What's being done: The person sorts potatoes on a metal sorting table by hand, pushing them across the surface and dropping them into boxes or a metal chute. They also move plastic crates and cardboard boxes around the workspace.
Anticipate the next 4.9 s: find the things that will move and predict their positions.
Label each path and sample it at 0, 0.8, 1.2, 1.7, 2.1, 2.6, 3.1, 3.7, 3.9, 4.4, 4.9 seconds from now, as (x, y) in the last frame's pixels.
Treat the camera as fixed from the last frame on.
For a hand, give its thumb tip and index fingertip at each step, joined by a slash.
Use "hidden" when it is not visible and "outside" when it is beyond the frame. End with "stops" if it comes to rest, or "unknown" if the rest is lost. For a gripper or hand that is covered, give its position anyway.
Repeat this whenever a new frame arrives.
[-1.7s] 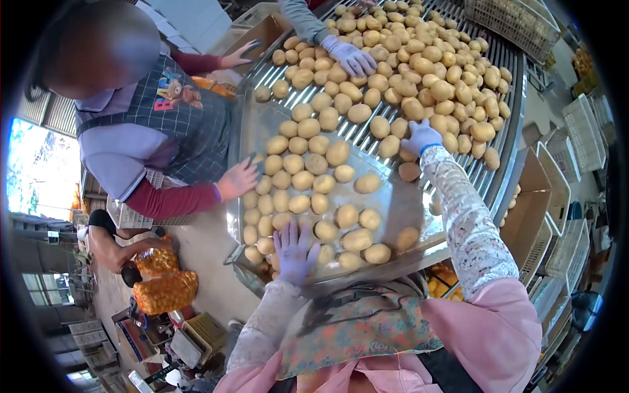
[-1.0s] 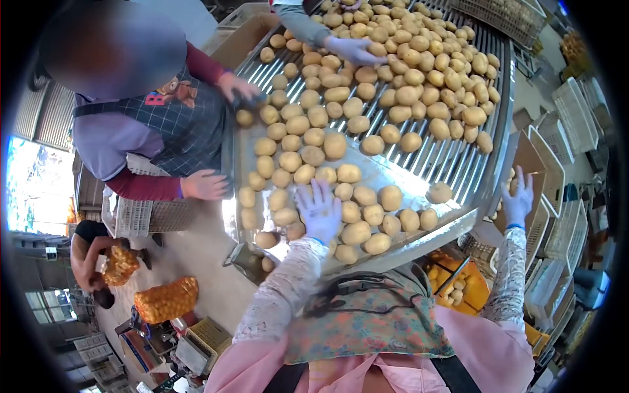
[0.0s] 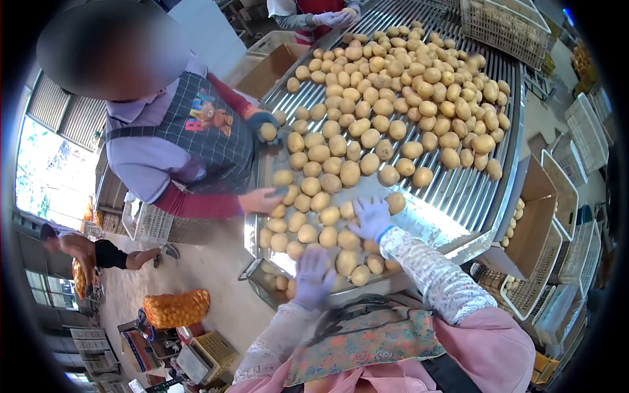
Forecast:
metal frame stand with green bag: hidden hidden hidden hidden hidden hidden hidden outside (348, 376) hidden hidden
left hand: (332, 271)/(322, 250) (364, 244)/(351, 217) (363, 281)/(357, 252) (356, 248)/(351, 223) (306, 266)/(297, 244) (325, 292)/(318, 275) (315, 338)/(315, 333) (355, 371)/(353, 372) (358, 384)/(355, 383) unknown
right hand: (357, 218)/(358, 201) (391, 195)/(387, 177) (397, 198)/(397, 185) (466, 227)/(477, 197) (361, 284)/(360, 247) (380, 271)/(367, 239) (299, 299)/(273, 278) (337, 324)/(326, 325) (321, 317)/(303, 312) (312, 309)/(300, 294) (314, 309)/(303, 294)

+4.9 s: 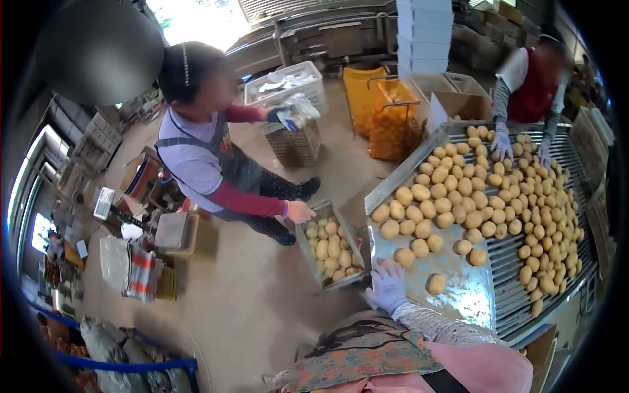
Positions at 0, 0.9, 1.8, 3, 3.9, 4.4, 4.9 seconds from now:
metal frame stand with green bag: hidden (309, 335) (340, 251) (346, 247) (383, 237) stops
right hand: (368, 291)/(372, 273) (369, 294)/(372, 274) (369, 292)/(369, 274) (365, 291)/(369, 275) (557, 236)/(563, 231) (547, 231)/(547, 228) (494, 277)/(510, 266)

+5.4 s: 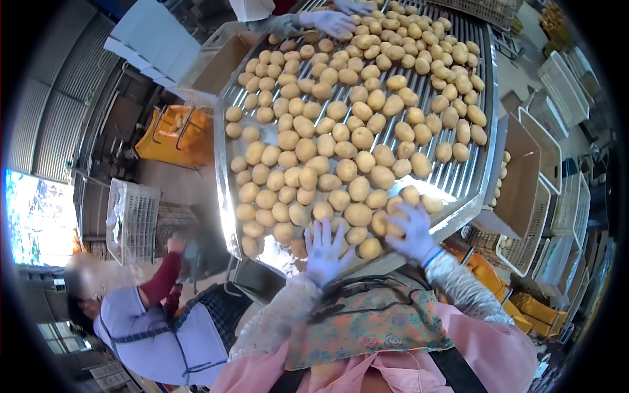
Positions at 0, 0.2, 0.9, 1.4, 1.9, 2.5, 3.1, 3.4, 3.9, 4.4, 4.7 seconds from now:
yellow potato: hidden hidden (410, 152) (430, 124) (481, 285) hidden hidden hidden hidden hidden hidden
yellow potato: hidden hidden hidden hidden hidden (394, 184) (391, 180) (433, 207) (525, 211) hidden hidden
left hand: (350, 247)/(338, 221) (351, 252)/(343, 225) (379, 249)/(383, 235) (378, 241)/(378, 219) (380, 213)/(368, 186) (354, 255)/(345, 228) (368, 247)/(346, 217) (337, 232)/(312, 212) (317, 231)/(303, 209) (344, 248)/(336, 227) (347, 228)/(341, 214)
right hand: (392, 231)/(390, 214) (379, 236)/(380, 219) (408, 158)/(409, 143) (431, 133)/(430, 115) (488, 275)/(483, 271) (375, 249)/(372, 222) (389, 189)/(389, 172) (436, 195)/(427, 190) (517, 208)/(525, 202) (394, 243)/(390, 229) (373, 208)/(369, 195)

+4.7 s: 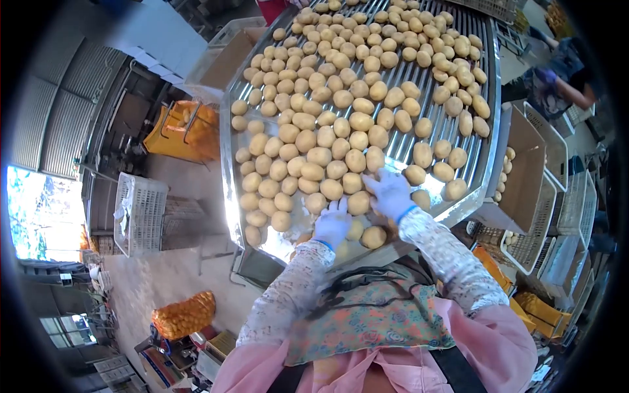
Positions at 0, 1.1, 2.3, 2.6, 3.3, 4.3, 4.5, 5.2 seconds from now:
yellow potato: hidden hidden (433, 151) (438, 133) hidden (517, 156) hidden hidden
left hand: (348, 217)/(343, 204) (414, 229)/(418, 207) (387, 247)/(388, 220) (336, 230)/(321, 207) (346, 179)/(332, 159) (306, 184)/(296, 175) (317, 191)/(309, 169) (409, 223)/(407, 199)
right hand: (374, 197)/(369, 184) (438, 222)/(426, 212) (434, 163)/(431, 145) (431, 146)/(433, 115) (469, 133)/(475, 115) (516, 175)/(529, 161) (439, 208)/(444, 191) (441, 212)/(440, 198)

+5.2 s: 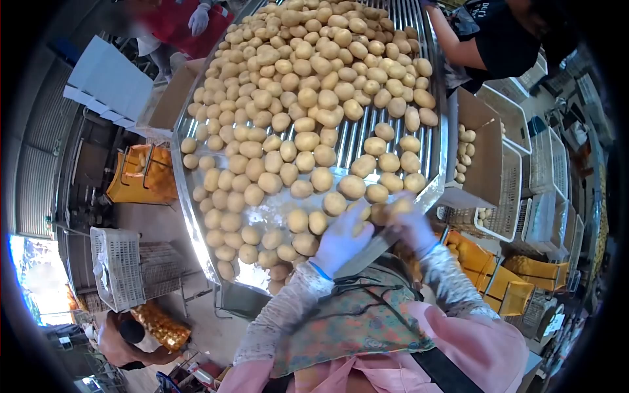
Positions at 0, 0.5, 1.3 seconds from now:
handful of yellow potatoes: (398, 209) (396, 247) hidden
left hand: (368, 230)/(362, 207) (385, 261)/(387, 233) (313, 268)/(294, 246)
right hand: (399, 212)/(396, 198) (402, 232)/(394, 226) (332, 230)/(315, 214)

